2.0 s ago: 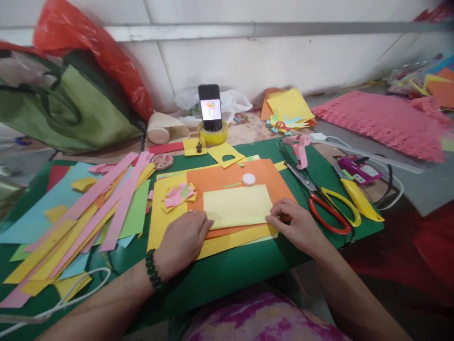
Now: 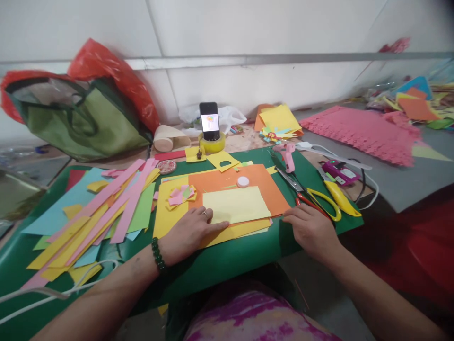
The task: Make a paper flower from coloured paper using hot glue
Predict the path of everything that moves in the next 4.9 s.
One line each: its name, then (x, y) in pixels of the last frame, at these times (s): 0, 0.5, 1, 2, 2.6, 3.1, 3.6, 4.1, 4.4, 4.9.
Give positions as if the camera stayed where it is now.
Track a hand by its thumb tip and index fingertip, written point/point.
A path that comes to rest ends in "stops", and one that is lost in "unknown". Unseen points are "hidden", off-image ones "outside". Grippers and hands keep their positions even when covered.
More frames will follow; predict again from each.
yellow utility knife: (338, 195) (338, 195) (338, 195) (355, 200) (301, 229) (290, 223) (288, 229) (291, 234) (289, 234) (288, 232)
left hand: (210, 228)/(228, 226) (196, 233)/(217, 228) (192, 236)/(213, 230) (239, 215)/(237, 220) (250, 220)/(256, 205) (248, 218)/(249, 199) (249, 218)/(252, 200) (250, 218)/(255, 203) unknown
right hand: (288, 218)/(271, 222) (259, 230)/(254, 222) (251, 238)/(249, 220) (353, 207)/(357, 203) (315, 226)/(306, 237) (305, 225)/(298, 226) (305, 231)/(298, 234) (305, 235)/(301, 240) (302, 234)/(299, 240) (304, 231)/(299, 236)

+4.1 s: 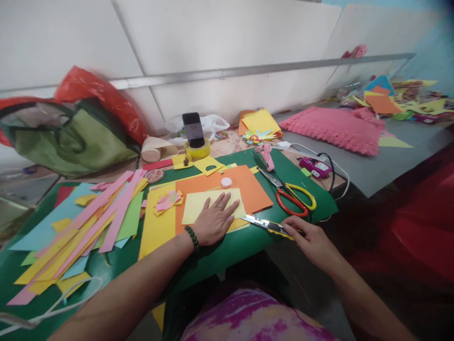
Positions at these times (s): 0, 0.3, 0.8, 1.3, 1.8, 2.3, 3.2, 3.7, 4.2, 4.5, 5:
yellow utility knife: (272, 226) (270, 226) (268, 225) (273, 219) (269, 220) (266, 218) (255, 226) (251, 228) (247, 229) (251, 226) (246, 229)
right hand: (282, 225)/(281, 230) (279, 224)/(278, 231) (279, 221)/(278, 227) (280, 214)/(279, 219) (277, 217)/(277, 223) (274, 214)/(274, 219) (263, 223)/(265, 230) (260, 223)/(261, 230) (256, 223)/(257, 231) (258, 222)/(259, 226) (254, 224)/(255, 230)

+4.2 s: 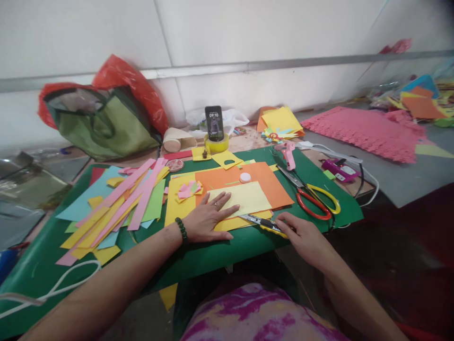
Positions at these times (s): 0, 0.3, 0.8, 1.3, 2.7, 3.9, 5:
yellow utility knife: (267, 224) (270, 222) (266, 224) (251, 230) (300, 186) (277, 170) (277, 170)
right hand: (277, 220)/(276, 228) (279, 219)/(278, 224) (275, 221)/(274, 227) (261, 222)/(262, 231) (309, 190)/(305, 186) (234, 135)/(219, 128) (227, 132)/(216, 123)

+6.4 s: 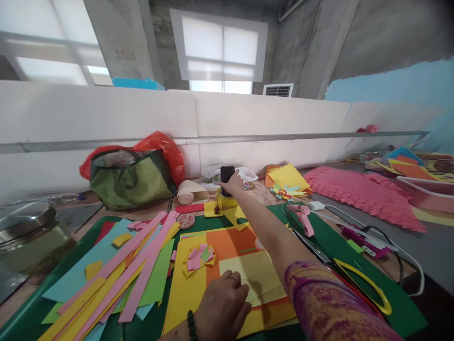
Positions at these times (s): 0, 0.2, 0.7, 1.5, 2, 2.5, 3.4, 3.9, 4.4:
pale yellow paper sheet: (255, 278) (255, 278) (255, 278) (255, 278) (255, 278) (255, 278) (255, 278) (255, 273) (266, 292)
pale yellow paper strip: (266, 298) (266, 298) (266, 298) (266, 298) (266, 298) (266, 298) (266, 298) (263, 292) (273, 326)
left hand: (245, 304)/(242, 305) (246, 306)/(242, 306) (246, 307)/(242, 306) (246, 307)/(242, 306) (247, 308)/(243, 307) (251, 316)/(243, 304) (246, 309)/(242, 304) (253, 300)/(250, 280) (257, 308)/(255, 296)
right hand: (220, 180)/(238, 167) (220, 182)/(237, 167) (227, 184)/(233, 180) (230, 184)/(233, 182) (230, 185)/(233, 183) (237, 179)/(238, 177) (287, 303)/(287, 300) (286, 286)/(286, 291) (291, 317)/(291, 330)

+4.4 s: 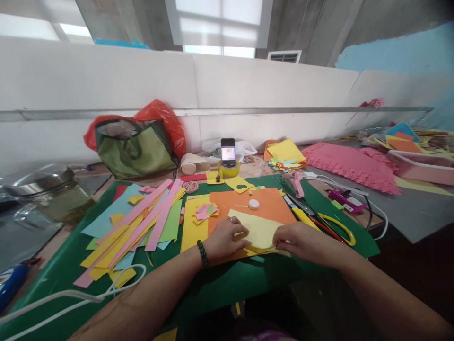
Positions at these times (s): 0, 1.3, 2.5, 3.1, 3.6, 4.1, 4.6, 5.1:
pale yellow paper strip: (262, 251) (216, 193) (214, 197) (217, 198) (222, 201) (217, 200) stops
left hand: (250, 242)/(249, 236) (229, 198)/(232, 202) (232, 203)/(231, 206) (234, 206)/(227, 195) (236, 205)/(233, 212) (236, 204)/(235, 211) (236, 205)/(235, 214) (233, 203)/(232, 210)
right hand: (276, 244)/(275, 252) (225, 212)/(232, 218) (231, 214)/(232, 203) (233, 209)/(232, 201) (232, 211)/(234, 202) (231, 206)/(234, 199) (232, 208)/(235, 199) (234, 202)/(235, 197)

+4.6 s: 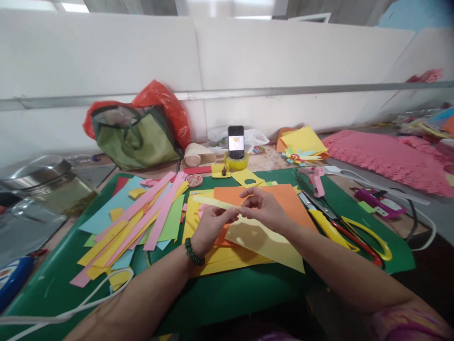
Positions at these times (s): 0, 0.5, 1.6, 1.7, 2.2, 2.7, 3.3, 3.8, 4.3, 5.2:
pale yellow paper strip: (219, 203) (217, 202) (244, 225) (246, 222) (246, 216) (249, 200) (254, 222) (258, 227) (256, 223) (238, 227)
left hand: (242, 208)/(241, 217) (239, 206)/(238, 212) (251, 224)/(248, 230) (252, 228)/(246, 238) (251, 217)/(241, 225) (242, 220)/(245, 217) (258, 230)/(254, 233) (265, 239)/(256, 242) (263, 236)/(254, 239) (243, 209)/(245, 211)
right hand: (238, 211)/(241, 199) (240, 204)/(242, 196) (255, 232)/(245, 217) (254, 231)/(245, 216) (254, 204)/(251, 194) (258, 212)/(263, 201) (259, 228)/(266, 229) (260, 232)/(268, 224) (257, 233)/(266, 229) (249, 251)/(246, 257)

